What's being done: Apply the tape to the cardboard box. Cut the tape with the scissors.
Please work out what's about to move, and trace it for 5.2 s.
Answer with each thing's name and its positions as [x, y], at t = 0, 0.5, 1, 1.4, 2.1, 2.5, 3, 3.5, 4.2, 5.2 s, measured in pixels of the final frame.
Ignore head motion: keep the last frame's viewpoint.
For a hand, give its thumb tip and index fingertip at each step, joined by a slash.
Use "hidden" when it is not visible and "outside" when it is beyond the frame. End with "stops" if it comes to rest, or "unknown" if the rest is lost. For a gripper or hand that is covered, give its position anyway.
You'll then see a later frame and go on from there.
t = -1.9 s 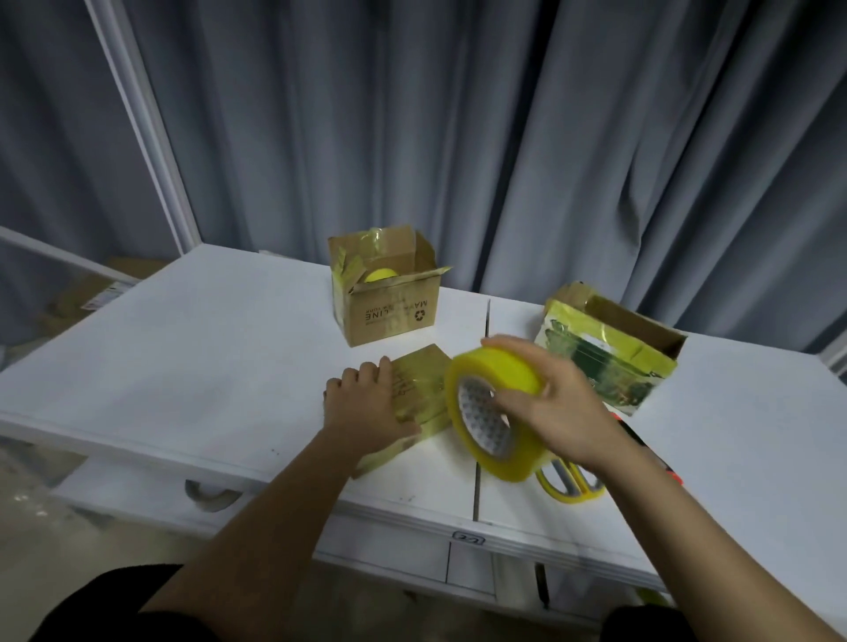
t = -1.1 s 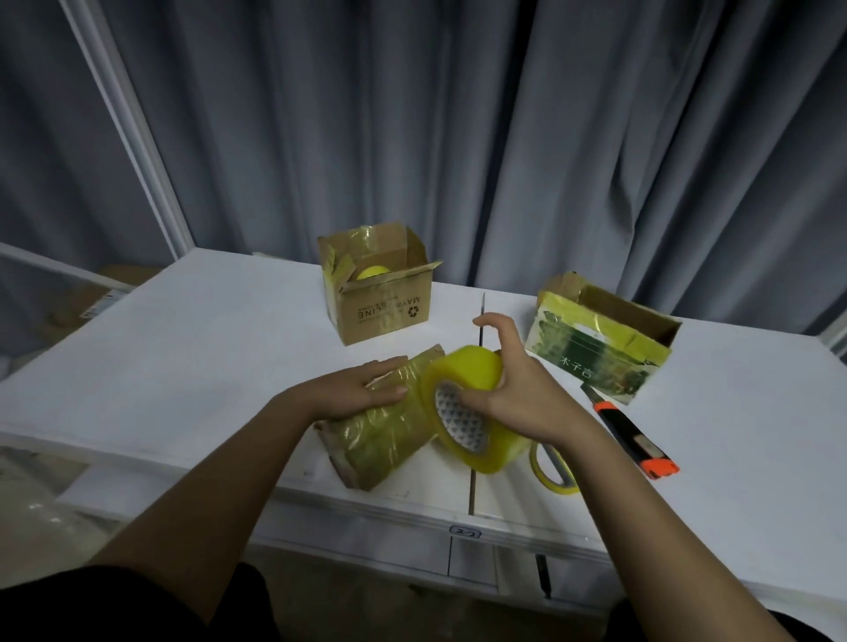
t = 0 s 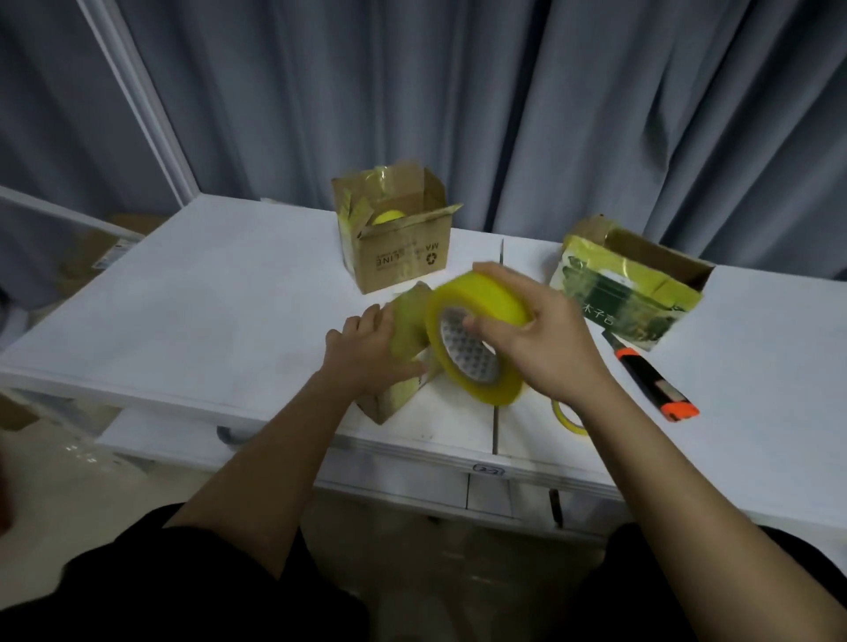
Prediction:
yellow packing tape roll: [478, 339] [505, 400] [505, 401] [508, 406] [508, 384] [493, 395] [412, 378] stops
small closed taped cardboard box: [400, 355] [407, 351] [404, 352] [429, 333] [458, 304] [451, 310] [460, 307] stops
yellow-handled scissors: [566, 410] [566, 410] [566, 410] [566, 410] [566, 410] [566, 410] [566, 410] [589, 392] [560, 411] [512, 381]
left hand: [428, 362]/[389, 299] [427, 365]/[392, 294] [435, 361]/[429, 296] [449, 349]/[472, 321] [496, 327]/[478, 359] [486, 353]/[497, 374] [401, 323]/[407, 358] [400, 321]/[403, 353] [400, 323]/[407, 361] [393, 332]/[401, 362]
right hand: [469, 314]/[473, 261] [502, 389]/[501, 338] [494, 387]/[498, 337] [494, 384]/[505, 340] [492, 392]/[504, 330] [505, 314]/[490, 298] [488, 329]/[481, 303] [561, 397]/[591, 391] [513, 404]/[546, 412] [467, 374]/[496, 405]

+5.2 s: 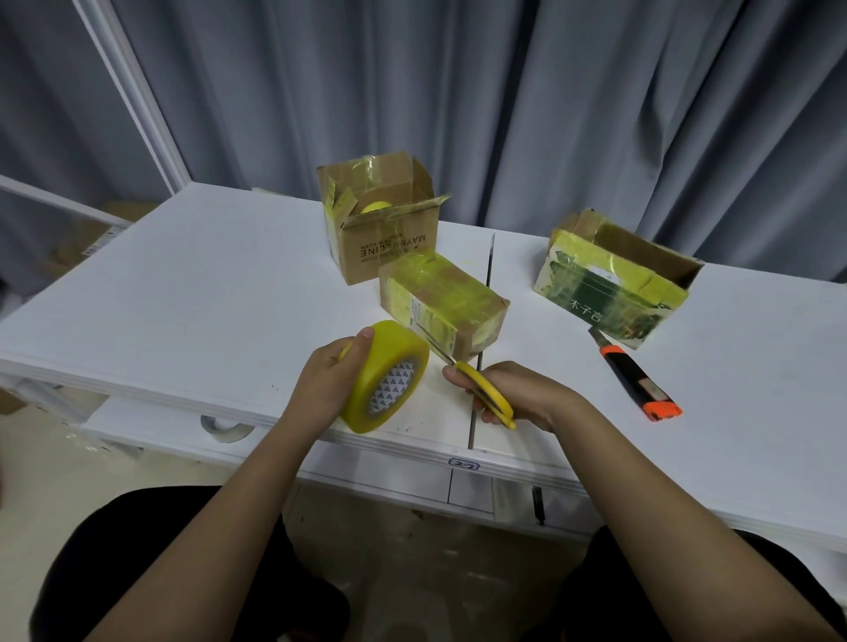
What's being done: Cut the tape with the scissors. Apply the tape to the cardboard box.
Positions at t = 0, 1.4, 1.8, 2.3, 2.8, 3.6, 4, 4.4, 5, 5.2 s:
yellow packing tape roll: [385, 377] [385, 376] [381, 376] [340, 376] stops
yellow-handled scissors: [470, 375] [457, 371] [477, 358] [473, 355] [496, 352] [494, 373] [494, 373] [494, 373] [501, 378] [545, 387]
left hand: [366, 324]/[375, 355] [363, 325]/[369, 366] [359, 325]/[357, 368] [346, 413]/[349, 387] [448, 303]/[467, 288] [432, 295]/[456, 269] [436, 306]/[457, 265] [449, 298]/[453, 264] [451, 296]/[456, 265] [470, 298]/[468, 273]
right hand: [440, 368]/[470, 401] [440, 380]/[481, 377] [462, 371]/[504, 370] [457, 369]/[500, 367] [490, 364]/[517, 350] [450, 310]/[464, 282] [473, 297]/[474, 257] [461, 262]/[469, 270] [521, 400]/[515, 368] [564, 411]/[559, 389]

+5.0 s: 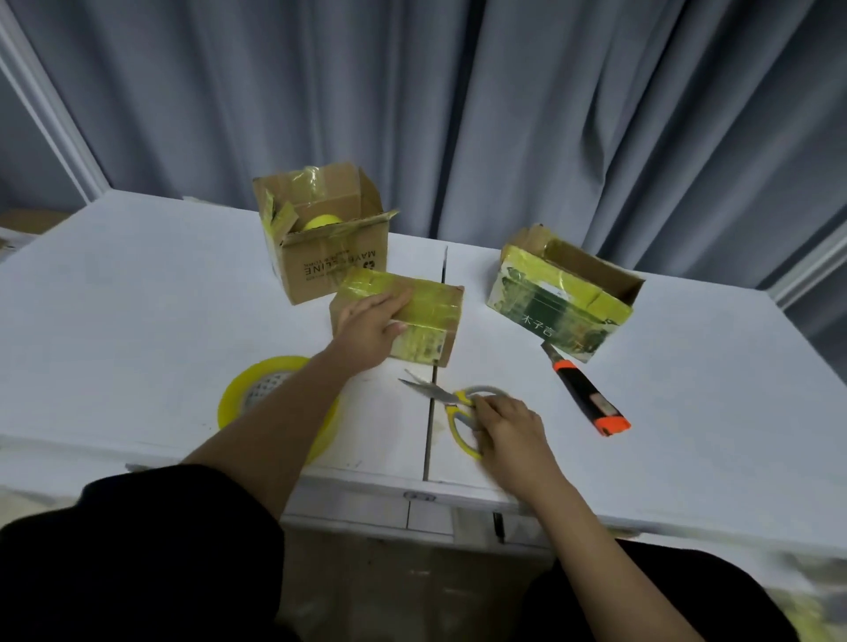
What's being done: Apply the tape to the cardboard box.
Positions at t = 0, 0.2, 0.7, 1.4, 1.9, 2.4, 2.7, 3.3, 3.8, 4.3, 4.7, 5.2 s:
yellow packing tape roll: [275, 408] [275, 408] [275, 408] [296, 421] [298, 421] [309, 318] [350, 306] [339, 334] [326, 347] [328, 325] [325, 352] [332, 367]
small closed taped cardboard box: [398, 316] [408, 321] [425, 336] stops
yellow-handled scissors: [457, 404] [501, 414] [509, 365] [502, 383] stops
left hand: [402, 318]/[407, 285] [422, 321]/[420, 294] [362, 326]/[351, 327] [317, 449]/[312, 419] [309, 367]/[287, 413] [352, 302]/[302, 321] [392, 307]/[383, 285] [409, 295]/[371, 305] [343, 298]/[352, 299] [364, 297]/[334, 305] [378, 301]/[348, 317] [398, 311]/[351, 327]
right hand: [478, 426]/[471, 391] [520, 437]/[515, 413] [506, 386]/[509, 372] [324, 404]/[318, 374] [337, 333]/[324, 341] [386, 298]/[378, 296] [427, 319]/[421, 312] [437, 298]/[432, 297] [424, 266]/[420, 267] [484, 284]/[485, 300] [478, 302]/[480, 315] [475, 302]/[474, 312]

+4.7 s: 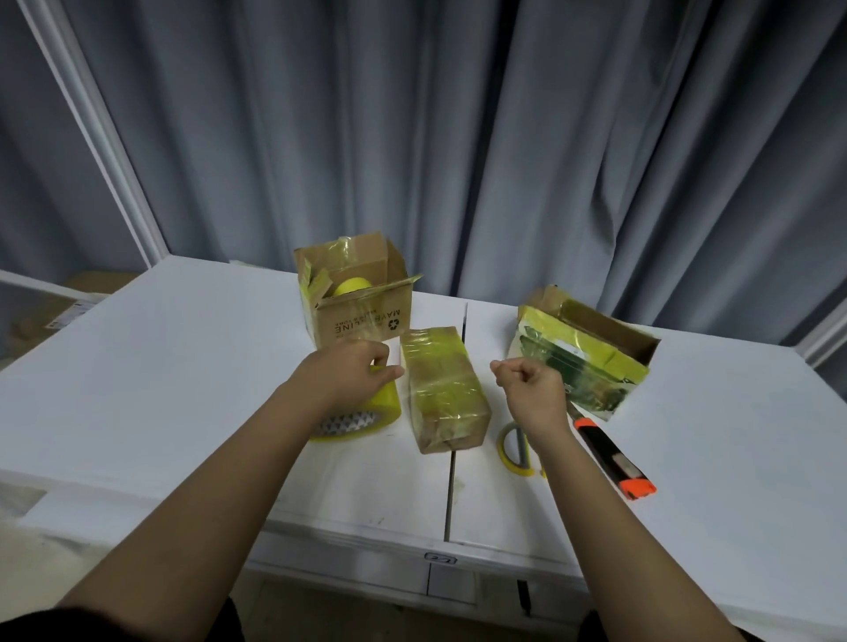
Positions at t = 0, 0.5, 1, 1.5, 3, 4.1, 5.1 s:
yellow packing tape roll: [353, 408] [360, 420] [360, 418] [365, 416] [381, 425] [417, 353] [446, 423]
small closed taped cardboard box: [445, 389] [445, 389] [445, 389] [445, 389] [445, 389] [388, 401] [379, 393]
left hand: [403, 362]/[375, 376] [421, 370]/[377, 384] [426, 376]/[383, 375] [431, 381]/[389, 373] [389, 374]/[401, 387] [370, 391]/[358, 366] [382, 416]/[345, 351]
right hand: [495, 362]/[497, 374] [492, 361]/[492, 370] [494, 371]/[494, 386] [489, 387]/[494, 392] [406, 398]/[383, 427] [405, 318]/[417, 291] [451, 438]/[455, 380]

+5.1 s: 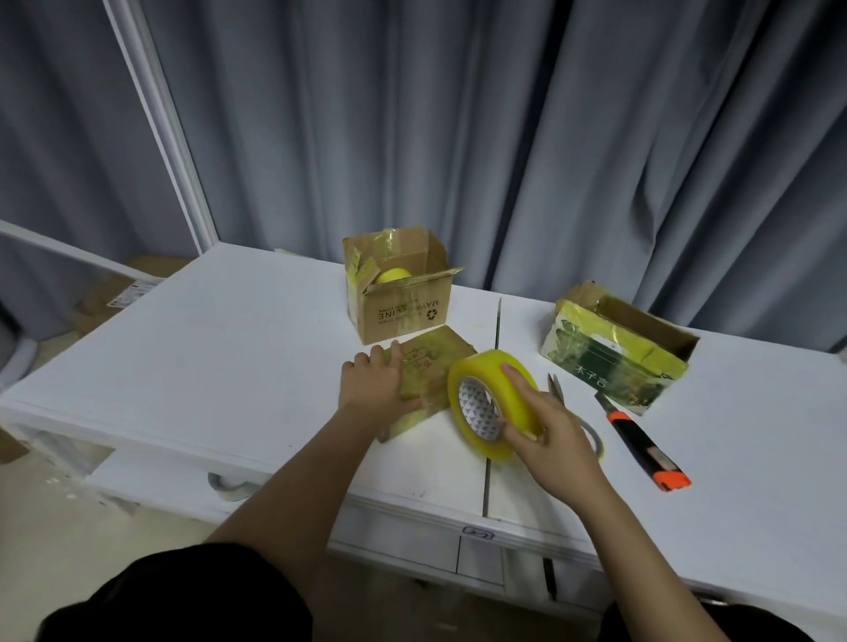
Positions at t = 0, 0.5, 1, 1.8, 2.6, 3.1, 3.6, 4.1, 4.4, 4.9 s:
yellow packing tape roll: [494, 404] [471, 364] [486, 361] [510, 385] [521, 466] [501, 388] [474, 343] [506, 441] [484, 433] [478, 432]
small closed taped cardboard box: [421, 377] [430, 428] [436, 422] [429, 430] [443, 407] [426, 400] [428, 389] [439, 379] [437, 375] [445, 363]
left hand: [425, 398]/[391, 335] [424, 396]/[397, 374] [442, 449]/[419, 388] [442, 404]/[424, 415] [450, 434]/[417, 363] [437, 380]/[408, 359] [436, 408]/[413, 361] [442, 397]/[422, 356] [436, 376]/[425, 346] [432, 368]/[424, 328]
right hand: [496, 419]/[505, 363] [457, 349]/[473, 310] [485, 360]/[493, 301] [499, 371]/[528, 336] [522, 462]/[513, 406] [492, 391]/[519, 334] [470, 361]/[496, 305] [505, 451]/[509, 391] [466, 450]/[490, 389] [458, 460]/[482, 399]

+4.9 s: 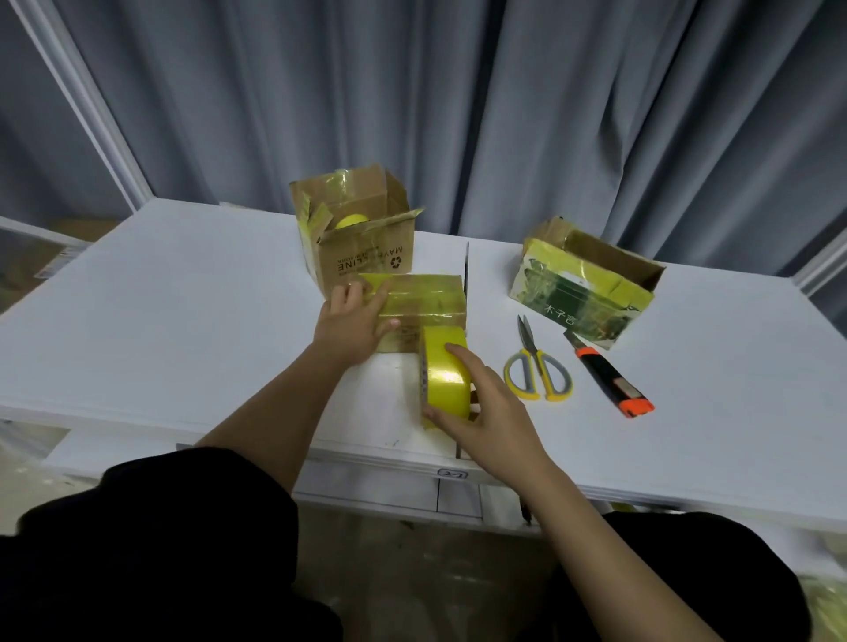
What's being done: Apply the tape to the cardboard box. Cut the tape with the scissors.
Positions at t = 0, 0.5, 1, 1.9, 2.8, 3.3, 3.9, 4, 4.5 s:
yellow packing tape roll: [445, 377] [449, 380] [446, 382] [384, 379] [377, 386] stops
small closed taped cardboard box: [410, 311] [414, 312] [414, 312] [445, 300] stops
yellow-handled scissors: [535, 360] [535, 360] [535, 360] [535, 360] [554, 364] [572, 366] [523, 371] [516, 366] [479, 356]
left hand: [396, 317]/[386, 277] [441, 332]/[441, 370] [442, 344]/[444, 369] [379, 318]/[366, 366] [394, 321]/[370, 332] [393, 319]/[374, 335] [389, 320]/[372, 332] [389, 318]/[372, 330] [386, 321]/[372, 343]
right hand: [426, 406]/[447, 343] [440, 409]/[453, 351] [480, 341]/[474, 291] [452, 344]/[464, 300] [526, 372]/[549, 378] [551, 390]/[567, 368] [516, 380]/[536, 360] [515, 372]/[535, 354] [485, 368]/[498, 350]

